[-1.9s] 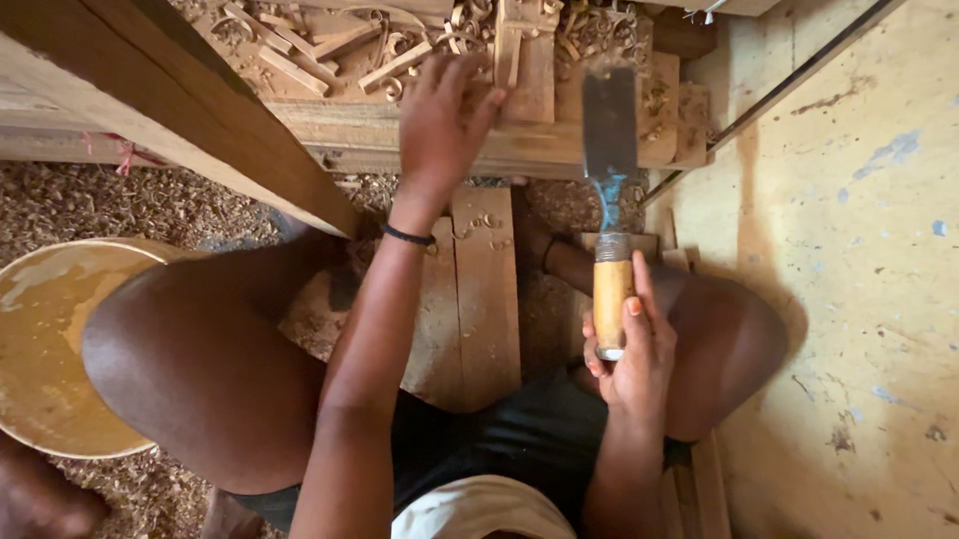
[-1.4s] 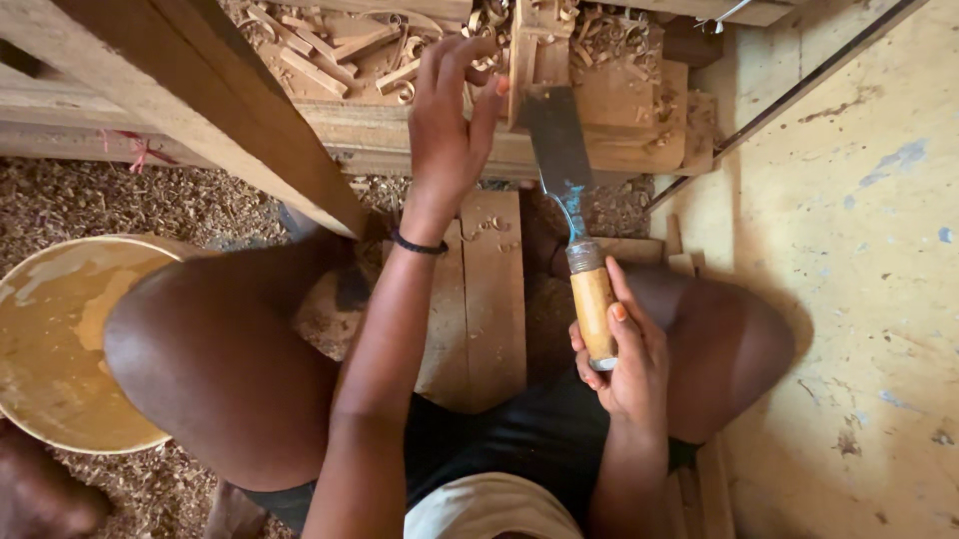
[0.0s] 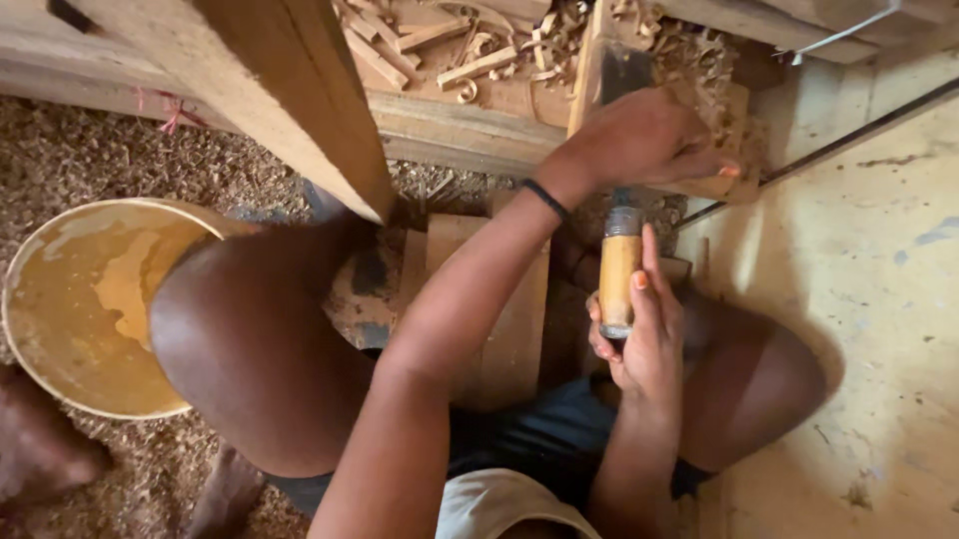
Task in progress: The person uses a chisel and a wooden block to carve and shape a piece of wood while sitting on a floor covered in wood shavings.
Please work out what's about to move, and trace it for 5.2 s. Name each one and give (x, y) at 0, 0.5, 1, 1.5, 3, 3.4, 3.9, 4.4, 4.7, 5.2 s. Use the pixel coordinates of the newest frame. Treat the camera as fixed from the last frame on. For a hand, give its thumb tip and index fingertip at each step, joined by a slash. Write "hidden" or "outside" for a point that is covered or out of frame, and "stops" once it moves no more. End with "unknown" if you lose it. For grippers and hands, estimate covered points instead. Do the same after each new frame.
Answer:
wide chisel with wooden handle: (623, 198) (722, 208) (658, 234) (641, 223) (624, 215) (608, 213) (628, 220) (631, 218) (620, 215) (610, 210)
small wooden strip: (581, 65) (581, 65) (543, 84) hidden hidden hidden hidden hidden hidden hidden
left hand: (724, 168)/(670, 159) (629, 145)/(596, 105) (556, 77)/(545, 72) outside (629, 398)/(625, 388) (174, 159)/(174, 164) outside outside (128, 23)/(101, 25) (460, 251)/(430, 249)
right hand: (642, 275)/(645, 229) (725, 296)/(725, 247) (664, 301)/(670, 261) (633, 291)/(653, 253) (588, 281)/(590, 279) (567, 272)/(572, 271) (593, 272)/(595, 273) (599, 272)/(603, 272) (589, 272)/(591, 271) (589, 276)/(585, 261)

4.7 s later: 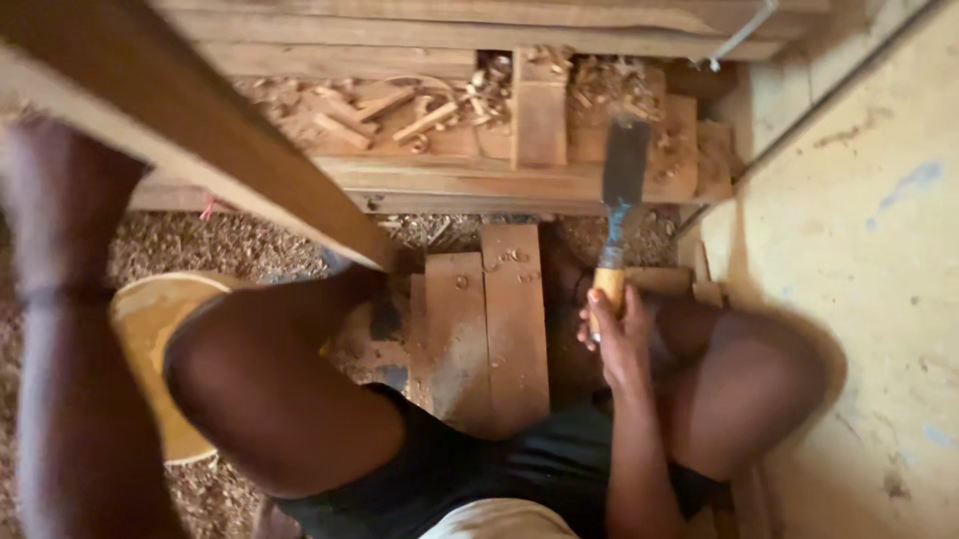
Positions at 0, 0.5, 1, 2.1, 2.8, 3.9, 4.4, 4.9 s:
wide chisel with wooden handle: (614, 234) (601, 230) (589, 244) (603, 240) (617, 241) (613, 276) stops
small wooden strip: hidden hidden (516, 129) (536, 112) (544, 116) stops
left hand: (170, 141)/(151, 146) (443, 281)/(416, 283) (513, 108)/(490, 125) (521, 124)/(504, 110) (546, 155)/(530, 98) (680, 293)/(637, 278) (683, 287)/(638, 274) (687, 287)/(640, 275)
right hand: (593, 293)/(597, 292) (591, 296)/(587, 283) (570, 316)/(576, 295) (579, 307)/(584, 296) (605, 310)/(634, 274) (650, 357)/(645, 313) (660, 349)/(653, 307) (665, 349)/(656, 307)

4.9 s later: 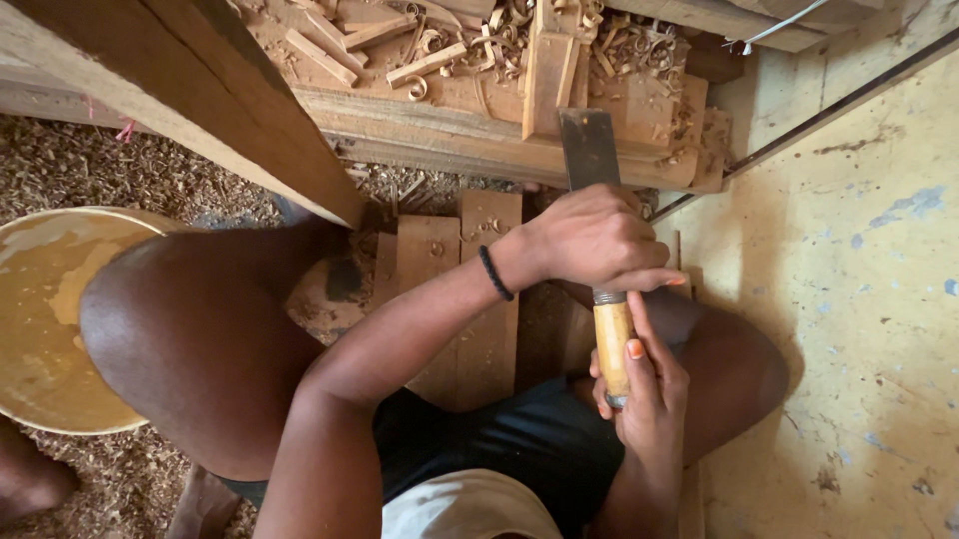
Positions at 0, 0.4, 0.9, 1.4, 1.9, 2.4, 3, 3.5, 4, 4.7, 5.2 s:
wide chisel with wooden handle: (602, 258) (601, 254) (580, 255) (574, 247) (578, 244) (585, 216) (581, 165) (621, 225) (588, 217) (590, 206) (588, 178)
left hand: (673, 282)/(625, 262) (673, 270)/(623, 258) (669, 254)/(618, 237) (662, 252)/(613, 235) (665, 248)/(617, 231) (671, 214)/(621, 202) (659, 157)/(637, 145) (713, 234)/(663, 217) (674, 205)/(637, 197) (669, 173)/(641, 174) (651, 167)/(647, 143)
right hand: (639, 339)/(631, 294) (635, 336)/(629, 292) (594, 338)/(600, 286) (575, 332)/(591, 281) (574, 334)/(590, 281) (586, 294)/(600, 247) (593, 227)/(601, 187) (646, 305)/(645, 259) (603, 297)/(609, 252) (595, 282)/(605, 232) (618, 246)/(615, 210)

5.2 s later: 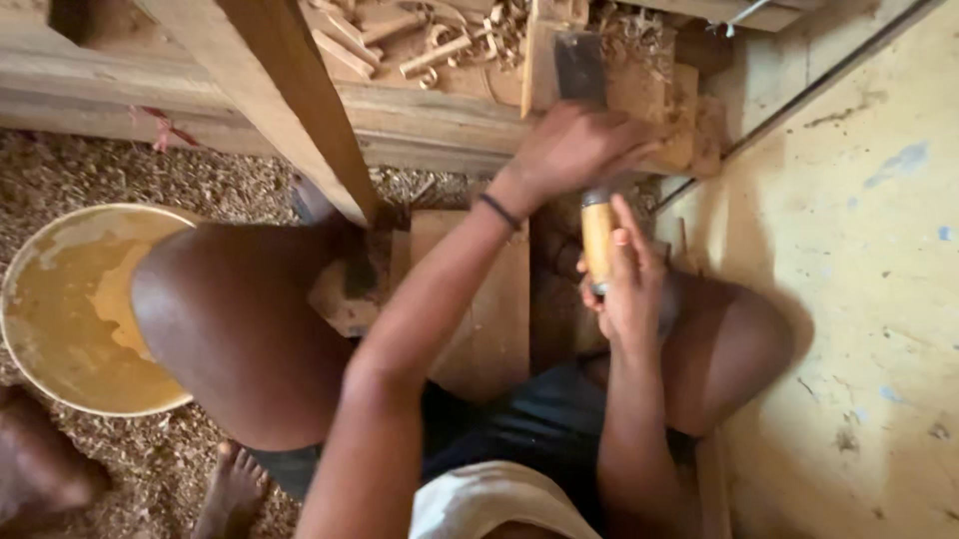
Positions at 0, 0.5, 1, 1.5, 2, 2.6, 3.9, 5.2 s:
wide chisel with wooden handle: (590, 168) (620, 199) (608, 200) (605, 198) (598, 197) (614, 228) (587, 236) (591, 236)
left hand: (650, 152)/(644, 131) (544, 79)/(503, 24) (554, 108)/(548, 65) (544, 99)/(537, 58) (541, 98)/(522, 61) (612, 156)/(598, 56) (672, 253)/(625, 240) (675, 252)/(624, 239)
right hand: (623, 230)/(619, 198) (633, 267)/(640, 242) (614, 269)/(620, 248) (605, 269)/(612, 244) (599, 274)/(587, 257) (610, 302)/(630, 259) (618, 312)/(613, 269) (622, 312)/(616, 271)

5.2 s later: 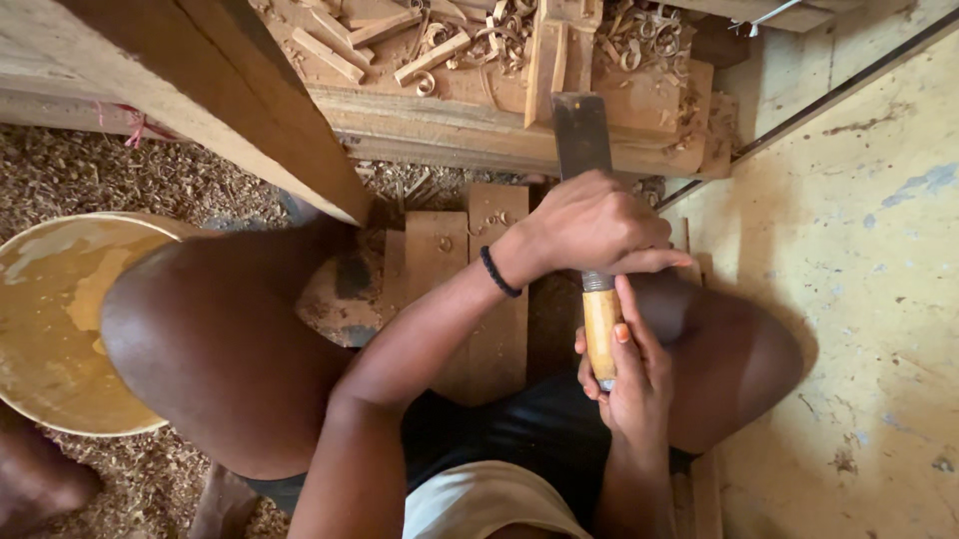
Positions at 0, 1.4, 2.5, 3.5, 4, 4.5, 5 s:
wide chisel with wooden handle: (593, 243) (593, 242) (584, 238) (594, 230) (583, 169) (630, 236) (620, 242)
left hand: (681, 265)/(628, 247) (680, 264)/(633, 249) (681, 222)/(621, 214) (689, 201)/(637, 201) (686, 141)/(658, 133) (719, 240)/(672, 220) (708, 235)/(655, 225)
right hand: (623, 323)/(618, 276) (624, 325)/(618, 278) (599, 317)/(602, 272) (607, 314)/(613, 268) (615, 236)/(605, 190) (661, 313)/(652, 265) (662, 323)/(648, 272)

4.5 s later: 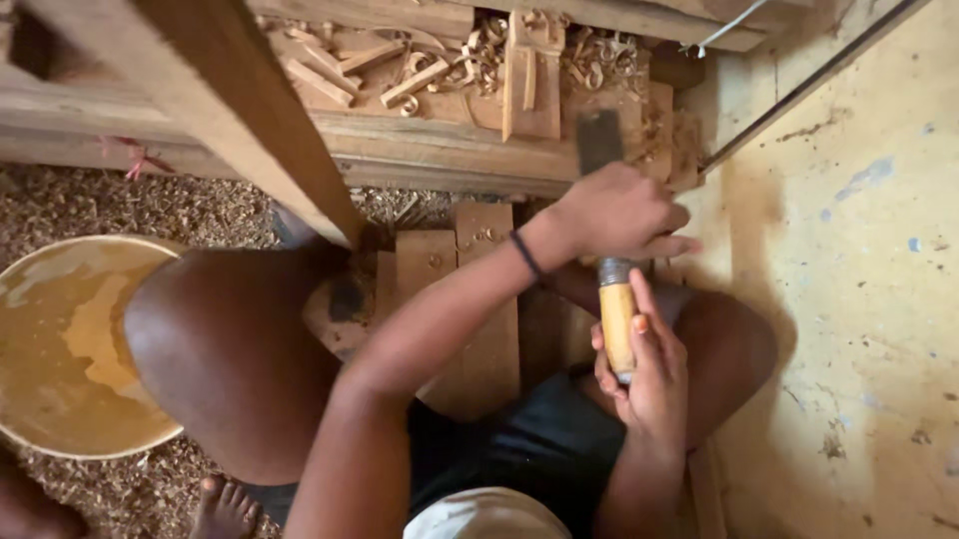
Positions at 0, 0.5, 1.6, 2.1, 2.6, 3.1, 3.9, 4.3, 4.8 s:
wide chisel with wooden handle: (610, 246) (601, 250) (574, 249) (564, 240) (560, 185) (655, 201) (587, 246) (570, 240) (565, 214)
left hand: (693, 243)/(648, 228) (681, 237)/(632, 232) (662, 223)/(611, 219) (646, 209)/(604, 214) (650, 171)/(618, 158) (730, 245)/(681, 226) (673, 248)/(626, 240) (662, 237)/(603, 232) (652, 206)/(611, 195)
right hand: (644, 316)/(634, 272) (645, 324)/(630, 279) (598, 326)/(595, 279) (573, 319)/(574, 269) (577, 247)/(576, 207) (681, 281)/(662, 248) (631, 316)/(610, 278) (595, 313)/(583, 269) (578, 281)/(569, 241)

